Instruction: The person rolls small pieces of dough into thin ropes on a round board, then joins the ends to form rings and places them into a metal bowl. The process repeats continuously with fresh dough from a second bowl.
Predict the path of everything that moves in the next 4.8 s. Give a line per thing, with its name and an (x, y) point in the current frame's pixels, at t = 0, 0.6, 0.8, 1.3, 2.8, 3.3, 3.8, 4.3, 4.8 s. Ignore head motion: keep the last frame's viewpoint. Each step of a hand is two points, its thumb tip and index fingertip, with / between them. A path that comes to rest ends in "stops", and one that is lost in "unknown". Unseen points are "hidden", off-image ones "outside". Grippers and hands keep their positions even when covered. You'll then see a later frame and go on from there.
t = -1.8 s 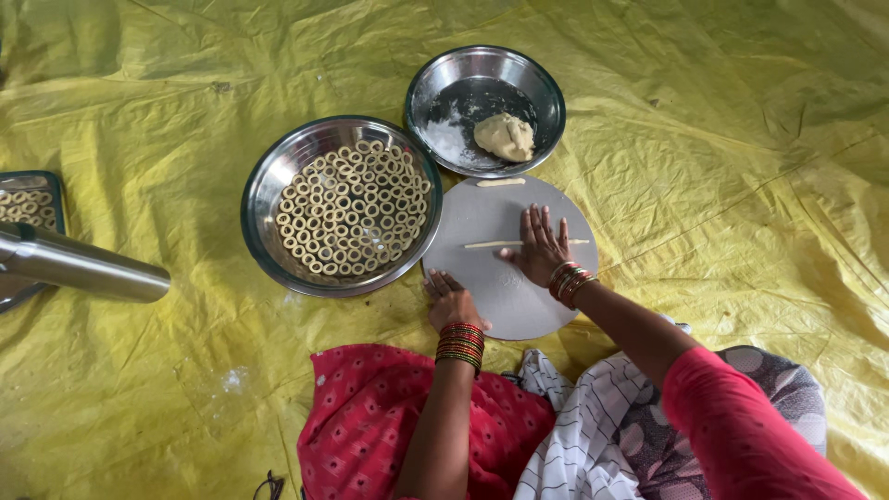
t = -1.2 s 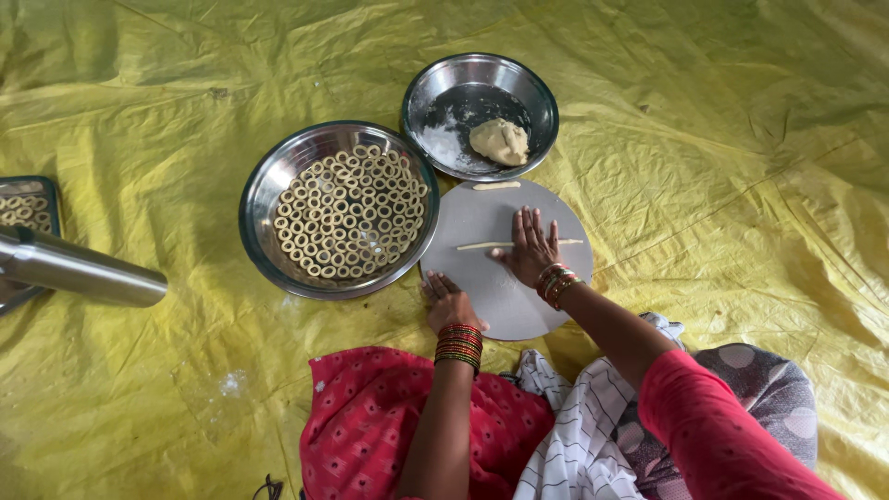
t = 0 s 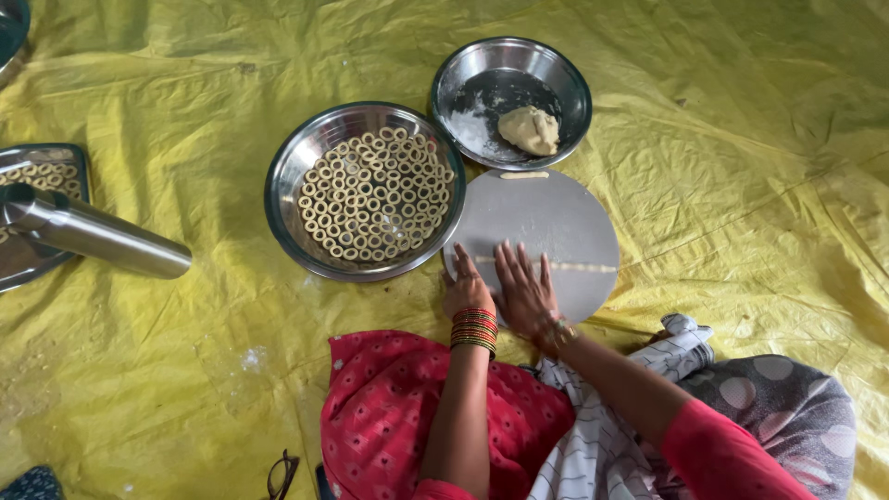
left hand: (478, 283)/(455, 239) (464, 295)/(449, 254) (463, 299)/(451, 253) (467, 290)/(453, 254) (461, 279)/(449, 251) (462, 283)/(449, 254) stops
right hand: (491, 291)/(501, 247) (483, 282)/(501, 238) (479, 266)/(506, 222) (481, 301)/(488, 259) (491, 281)/(523, 240) (494, 296)/(531, 255) (499, 302)/(532, 257) (521, 305)/(558, 260) (524, 308)/(560, 263)

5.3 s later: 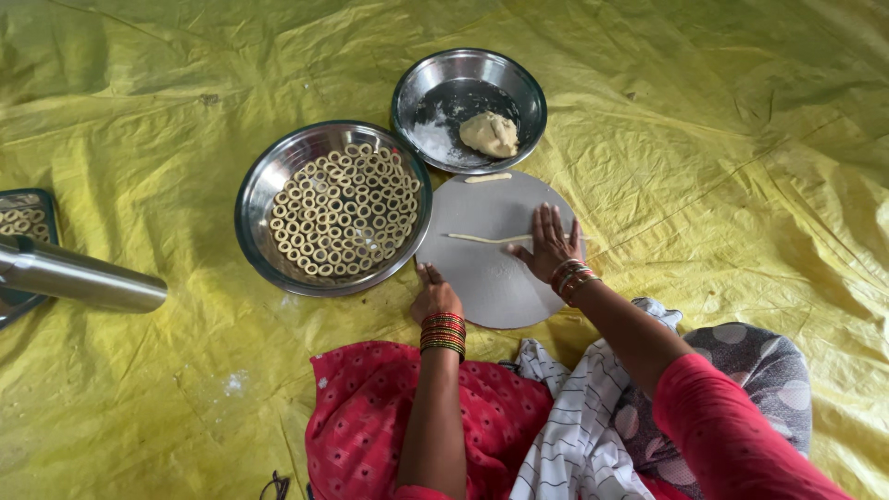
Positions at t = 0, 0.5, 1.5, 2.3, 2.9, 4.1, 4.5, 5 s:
long thin dough rope: (518, 239) (516, 236) (522, 238) (531, 256) (537, 262) (541, 280) (536, 283) (536, 286)
left hand: (435, 292)/(420, 260) (431, 292)/(419, 263) (446, 280)/(437, 268) (431, 270)/(430, 255) (413, 278)/(410, 258) (425, 271)/(424, 252) (469, 280)/(474, 257) (471, 279)/(471, 277)
right hand: (507, 247)/(537, 207) (517, 250)/(544, 207) (593, 208)/(617, 185) (494, 309)/(516, 260) (442, 212)/(473, 172) (442, 232)/(464, 190) (542, 243)/(555, 213) (586, 284)/(592, 282)

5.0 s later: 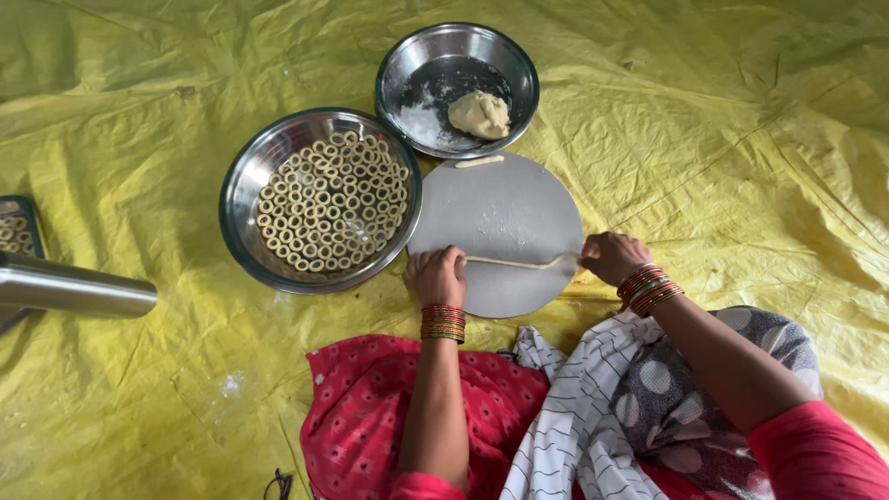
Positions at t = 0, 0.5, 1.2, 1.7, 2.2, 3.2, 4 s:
long thin dough rope: (528, 265) (532, 228) stops
left hand: (460, 261)/(459, 259) (474, 266)/(472, 246) (473, 254)/(470, 241) (478, 252)/(476, 237) (480, 258)/(493, 233) (473, 252)/(455, 228) (480, 256)/(466, 230)
right hand: (580, 262)/(587, 259) (494, 281)/(487, 258) (491, 268)/(487, 255) (494, 267)/(488, 259) (495, 269)/(487, 261) (502, 256)/(495, 245) (501, 263)/(494, 252)

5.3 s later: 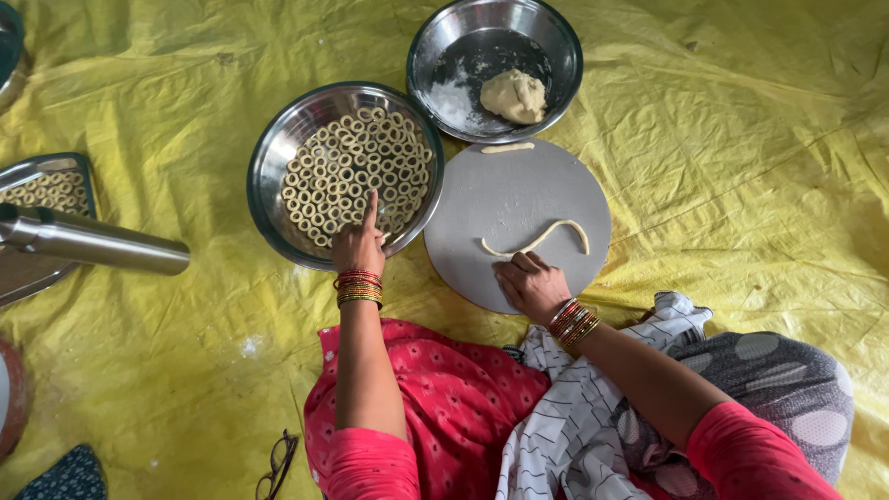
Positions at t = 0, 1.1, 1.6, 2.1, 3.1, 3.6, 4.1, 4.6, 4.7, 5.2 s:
long thin dough rope: (539, 240) (522, 249) (543, 237) (546, 236) (546, 235) (540, 243) (540, 243) (561, 234) stops
small dough ring: hidden hidden hidden hidden hidden (478, 238) (488, 245) (497, 247) (499, 249) (493, 243)
left hand: (378, 240)/(374, 190) (471, 244)/(475, 245) (482, 251)/(482, 241) (494, 238)/(488, 223) (495, 244)/(503, 219) (474, 239)/(460, 222) (492, 247)/(481, 224) (485, 237)/(487, 222) stops
right hand: (501, 276)/(497, 267) (535, 236)/(526, 225) (513, 260)/(503, 240) (506, 259)/(498, 242) (510, 256)/(503, 250) (524, 238)/(527, 198) (520, 239)/(516, 209) (511, 244)/(499, 243) (513, 245)/(501, 243) (519, 240)/(503, 233)

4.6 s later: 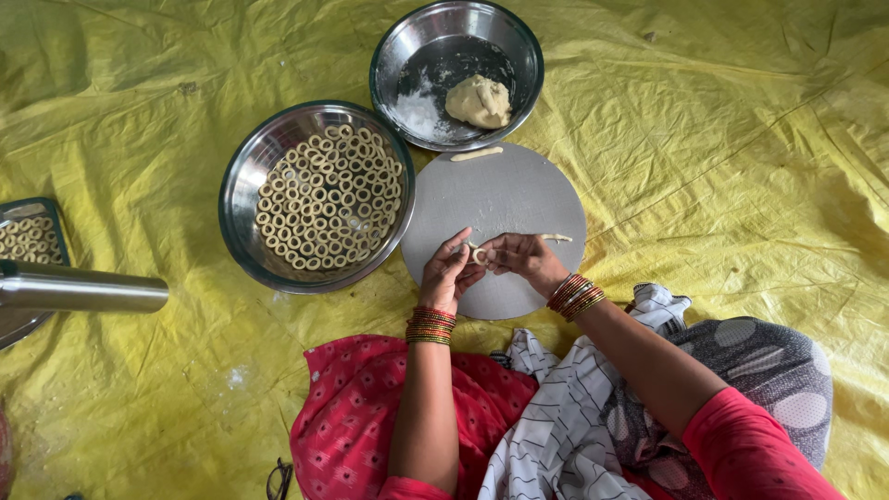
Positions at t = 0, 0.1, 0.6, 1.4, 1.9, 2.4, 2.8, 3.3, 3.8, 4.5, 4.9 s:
long thin dough rope: (542, 237) (542, 238) (543, 239) (521, 246) (520, 249) (520, 246) (520, 245) (521, 246) (520, 255) (525, 253) (495, 266)
small dough ring: (479, 256) (481, 257) (475, 252) (345, 261) hidden hidden hidden hidden hidden hidden hidden
left hand: (466, 247)/(468, 231) (470, 251)/(469, 232) (464, 250)/(463, 231) (344, 263)/(340, 244) (351, 265)/(349, 241) (340, 263)/(338, 233) (337, 264)/(328, 238) (338, 260)/(332, 241) (345, 241)/(342, 235) (479, 257)/(479, 258) (455, 286)/(443, 264)
right hand: (492, 252)/(481, 252) (494, 254)/(482, 252) (499, 247)/(484, 241) (502, 257)/(491, 247) (500, 259)/(489, 250) (501, 258)/(490, 250) (501, 257)/(488, 248) (501, 257)/(490, 249) (525, 237)/(513, 226) (570, 233)/(565, 228) (525, 243)/(524, 220)

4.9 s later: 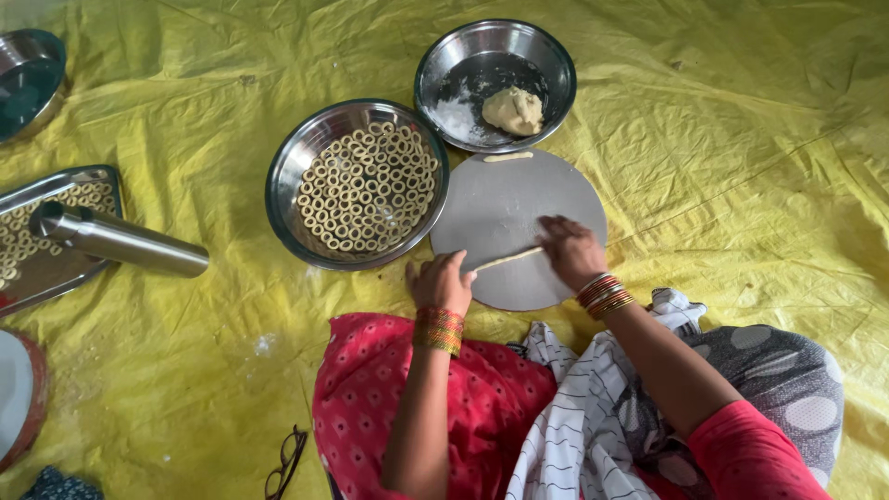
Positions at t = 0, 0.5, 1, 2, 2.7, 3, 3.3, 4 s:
long thin dough rope: (511, 257) (515, 233) (506, 235) (502, 235) (503, 231) (506, 266) stops
left hand: (472, 272)/(463, 252) (423, 281)/(414, 264) (408, 278)/(402, 261) (412, 275)/(403, 259) (413, 275)/(405, 260) (402, 277)/(394, 260) (392, 275)/(386, 258) (391, 272)/(385, 256)
right hand: (538, 242)/(539, 221) (451, 270)/(471, 220) (447, 270)/(470, 222) (437, 272)/(454, 223) (435, 269)/(458, 221) (457, 296)/(475, 242) (446, 232)/(475, 180) (425, 268)/(443, 216)

